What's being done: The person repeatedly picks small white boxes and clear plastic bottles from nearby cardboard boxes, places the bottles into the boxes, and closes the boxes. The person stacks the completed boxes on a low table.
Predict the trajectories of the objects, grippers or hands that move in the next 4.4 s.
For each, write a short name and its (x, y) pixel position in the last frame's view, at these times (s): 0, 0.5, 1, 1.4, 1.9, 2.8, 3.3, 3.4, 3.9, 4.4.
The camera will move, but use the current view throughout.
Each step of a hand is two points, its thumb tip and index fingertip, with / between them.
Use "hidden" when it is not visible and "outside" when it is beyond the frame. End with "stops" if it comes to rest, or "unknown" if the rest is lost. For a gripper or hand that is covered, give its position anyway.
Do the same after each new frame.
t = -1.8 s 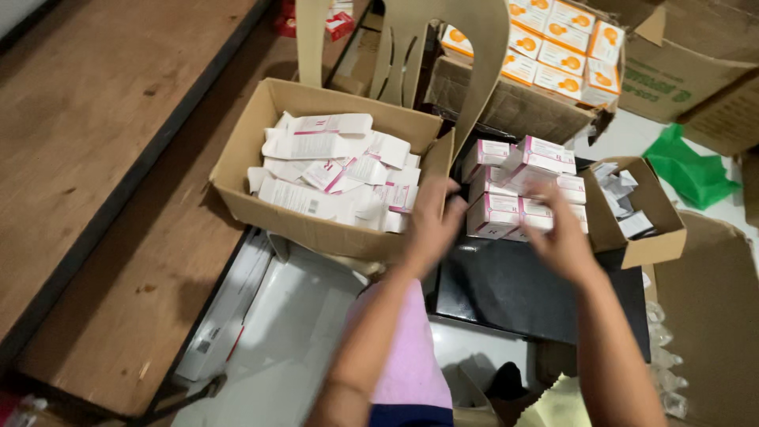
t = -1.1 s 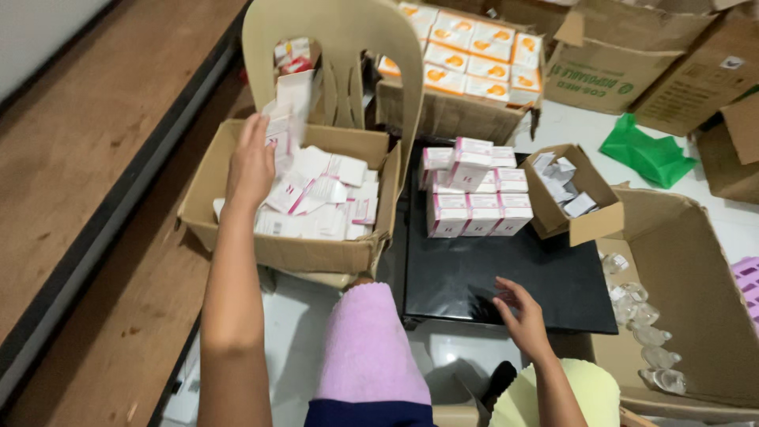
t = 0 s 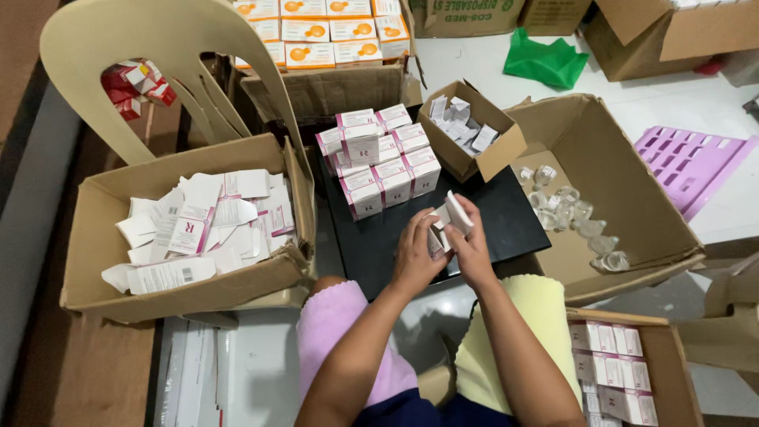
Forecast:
white and pink medicine box: (448, 225) (434, 231) (434, 232) (436, 234) (413, 219) (413, 219) (413, 219) (413, 219) (432, 209) (394, 235)
clear plastic bottle: hidden hidden hidden hidden hidden hidden (550, 208) (578, 189) (470, 238) (459, 234)
left hand: (452, 253)/(435, 219) (449, 247)/(419, 212) (447, 246)/(421, 203) (463, 258)/(415, 207) (455, 266)/(417, 244) (571, 180)/(570, 171) (566, 179)/(565, 170) (569, 182)/(567, 171) (448, 230)/(443, 205) (425, 243)/(417, 216)
right hand: (449, 230)/(456, 202) (441, 235)/(435, 216) (434, 253)/(431, 232) (467, 233)/(448, 232) (493, 223)/(493, 213) (502, 214)/(510, 200) (553, 203)/(550, 197) (571, 205)/(580, 194) (455, 253)/(476, 223) (483, 142)/(482, 138)

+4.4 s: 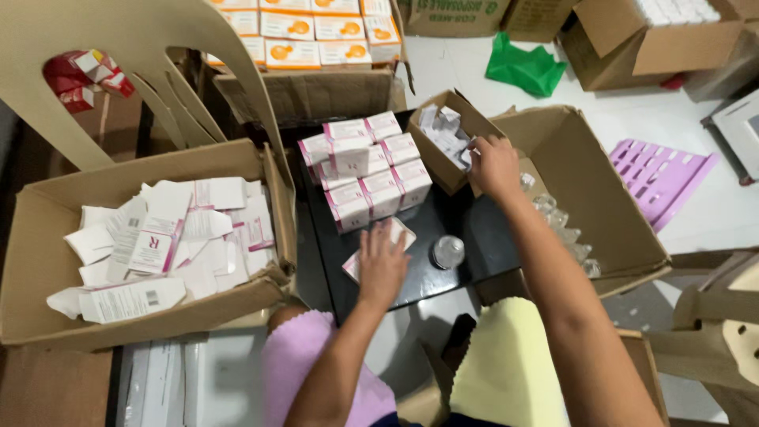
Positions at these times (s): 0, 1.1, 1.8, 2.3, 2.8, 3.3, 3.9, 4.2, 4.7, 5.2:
white and pink medicine box: (377, 249) (379, 259) (379, 259) (379, 259) (379, 259) (379, 259) (391, 244) (414, 255) (417, 251) (421, 269)
clear plastic bottle: (447, 251) (448, 258) (449, 256) (441, 252) (444, 257) (453, 241) (459, 236) (446, 240) (451, 244) (429, 268)
folded paper leaflet: (468, 155) (492, 266) (461, 242) (448, 240) (453, 260) (445, 256) (447, 243) (422, 236) (438, 233) (414, 266)
left hand: (410, 259)/(404, 231) (452, 278)/(444, 234) (453, 271)/(445, 240) (450, 275)/(433, 241) (446, 276)/(437, 239) (446, 270)/(431, 240) (397, 273)/(392, 235) (413, 276)/(403, 237) (407, 272)/(408, 236) (403, 282)/(411, 241)
right hand: (474, 156)/(473, 151) (497, 244)/(493, 249) (467, 239)/(467, 242) (458, 247)/(454, 242) (458, 244)/(450, 239) (442, 251)/(469, 231) (444, 245)/(466, 220) (433, 262)/(453, 223) (439, 262)/(459, 233) (432, 289)/(418, 255)

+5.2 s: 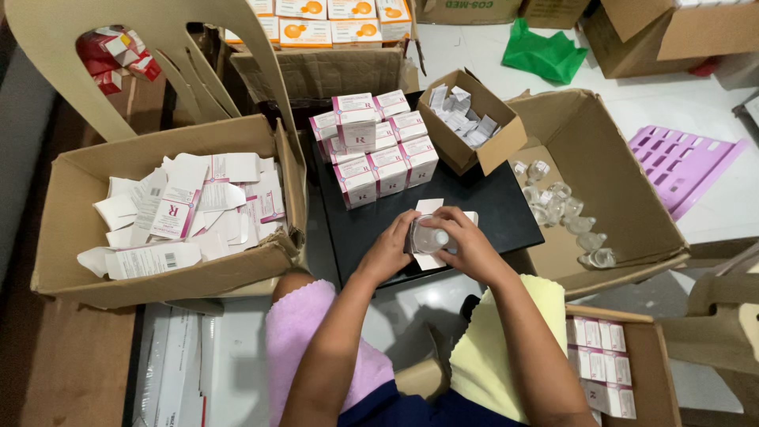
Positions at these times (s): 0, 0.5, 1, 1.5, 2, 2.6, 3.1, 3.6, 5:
white and pink medicine box: (426, 238) (419, 231) (419, 226) (419, 220) (421, 227) (421, 225) (424, 215) (413, 221) (397, 119)
clear plastic bottle: (433, 236) (418, 226) (414, 225) (414, 222) (416, 225) (416, 222) (416, 219) hidden hidden
white and pink medicine box: (178, 200) (178, 200) (178, 200) (178, 200) (178, 200) (178, 200) (178, 200) (178, 200) (157, 222)
left hand: (410, 254)/(417, 213) (411, 248)/(409, 207) (415, 248)/(408, 213) (410, 243)/(407, 208) (404, 234)/(405, 219) (413, 246)/(415, 210) (424, 230)/(400, 198) (425, 233)/(396, 204) (211, 223)/(139, 193)
right hand: (437, 257)/(422, 223) (422, 242)/(417, 216) (422, 231)/(413, 216) (406, 251)/(409, 240) (404, 260)/(411, 240) (413, 259)/(412, 243) (457, 207)/(465, 194) (413, 231)/(414, 219) (407, 168)/(406, 140)

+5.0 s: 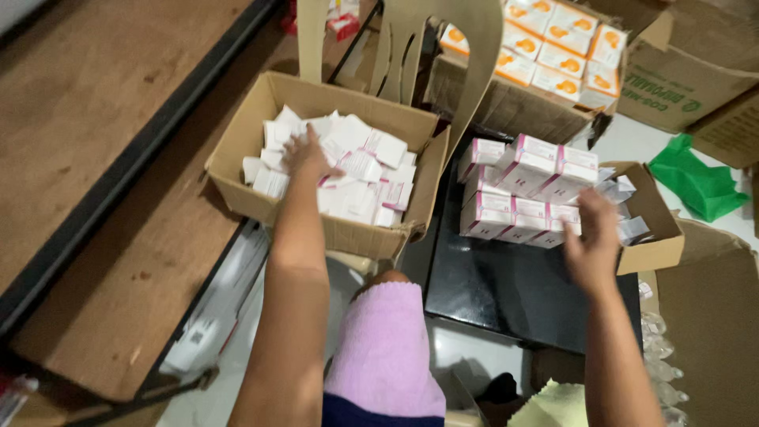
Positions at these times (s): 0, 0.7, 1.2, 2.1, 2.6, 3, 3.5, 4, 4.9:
white and pink medicine box: (311, 154) (540, 240) (546, 273) (535, 306) (534, 306) (533, 305) (523, 298) (521, 258) (554, 264)
left hand: (341, 175)/(304, 124) (515, 232)/(533, 224) (545, 270)/(536, 228) (546, 297)/(552, 260) (544, 300)/(551, 261) (542, 297)/(546, 255) (535, 282)/(539, 247) (564, 294)/(588, 270) (655, 366)/(661, 359)
right hand: (563, 220)/(580, 195) (587, 269)/(592, 232) (552, 276)/(573, 255) (582, 286)/(588, 281) (580, 289)/(584, 283) (578, 289)/(582, 282) (554, 292)/(567, 273) (601, 292)/(624, 279) (563, 319)/(571, 306)

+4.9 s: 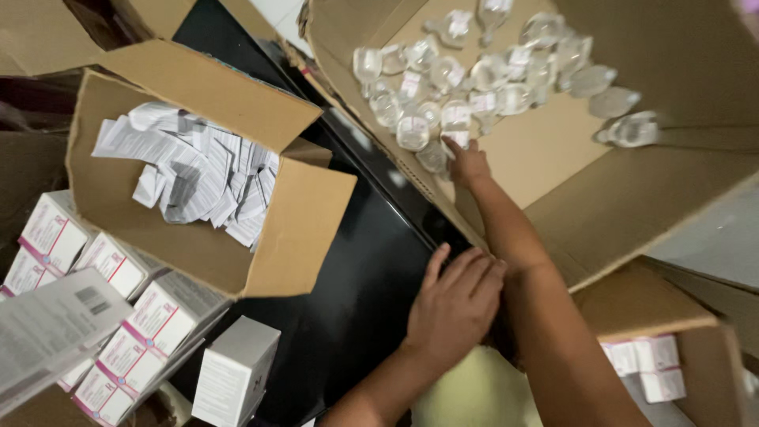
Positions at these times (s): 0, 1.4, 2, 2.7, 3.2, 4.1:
white and pink medicine box: (236, 372) (250, 340) (227, 424) (201, 356) (210, 358) (210, 358)
clear plastic bottle: (436, 155) (281, 414) (270, 403) stops
folded paper leaflet: hidden hidden hidden hidden (230, 147) (273, 376)
left hand: (493, 288)/(497, 264) (260, 419)/(184, 393) outside (214, 417)/(159, 411) outside outside
right hand: (449, 164)/(445, 138) (279, 410)/(244, 393) outside (241, 183)/(195, 171) (288, 176)/(243, 163) (263, 359)/(252, 363)

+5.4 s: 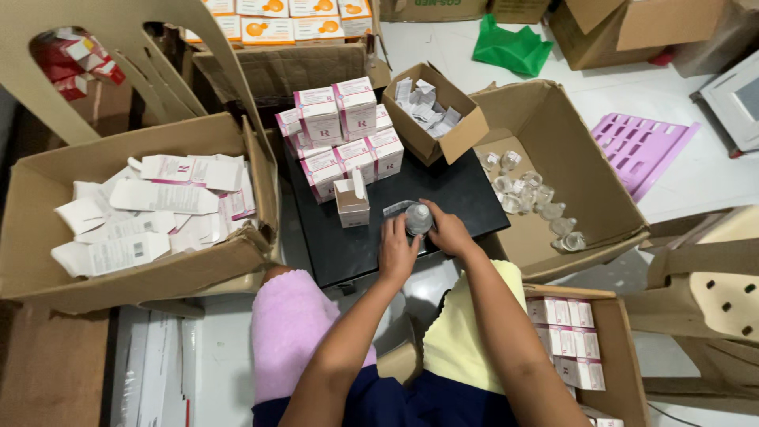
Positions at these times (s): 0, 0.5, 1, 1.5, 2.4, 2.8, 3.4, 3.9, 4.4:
white and pink medicine box: (352, 202) (352, 202) (352, 202) (352, 202) (384, 211) (381, 213) (386, 211) (384, 213) (383, 225)
clear plastic bottle: (417, 218) (414, 214) (417, 216) (421, 209) (405, 187) (395, 208) (388, 225) stops
folded paper leaflet: (397, 209) (421, 220) (427, 221) (413, 217) (386, 185) (376, 206) (379, 207) (377, 212) (367, 229)
left hand: (421, 236)/(407, 213) (422, 232)/(411, 200) (429, 233)/(408, 204) (412, 236)/(394, 205) (378, 234)/(378, 225) (378, 236)/(379, 229) (376, 242)/(361, 198) (371, 243)/(360, 196) (366, 247)/(364, 199)
right hand: (430, 229)/(422, 198) (439, 232)/(427, 210) (431, 227)/(425, 207) (410, 225)/(434, 196) (389, 206)/(404, 171) (392, 229)/(396, 190) (398, 228)/(380, 209) (399, 231)/(381, 207) (397, 248)/(378, 214)

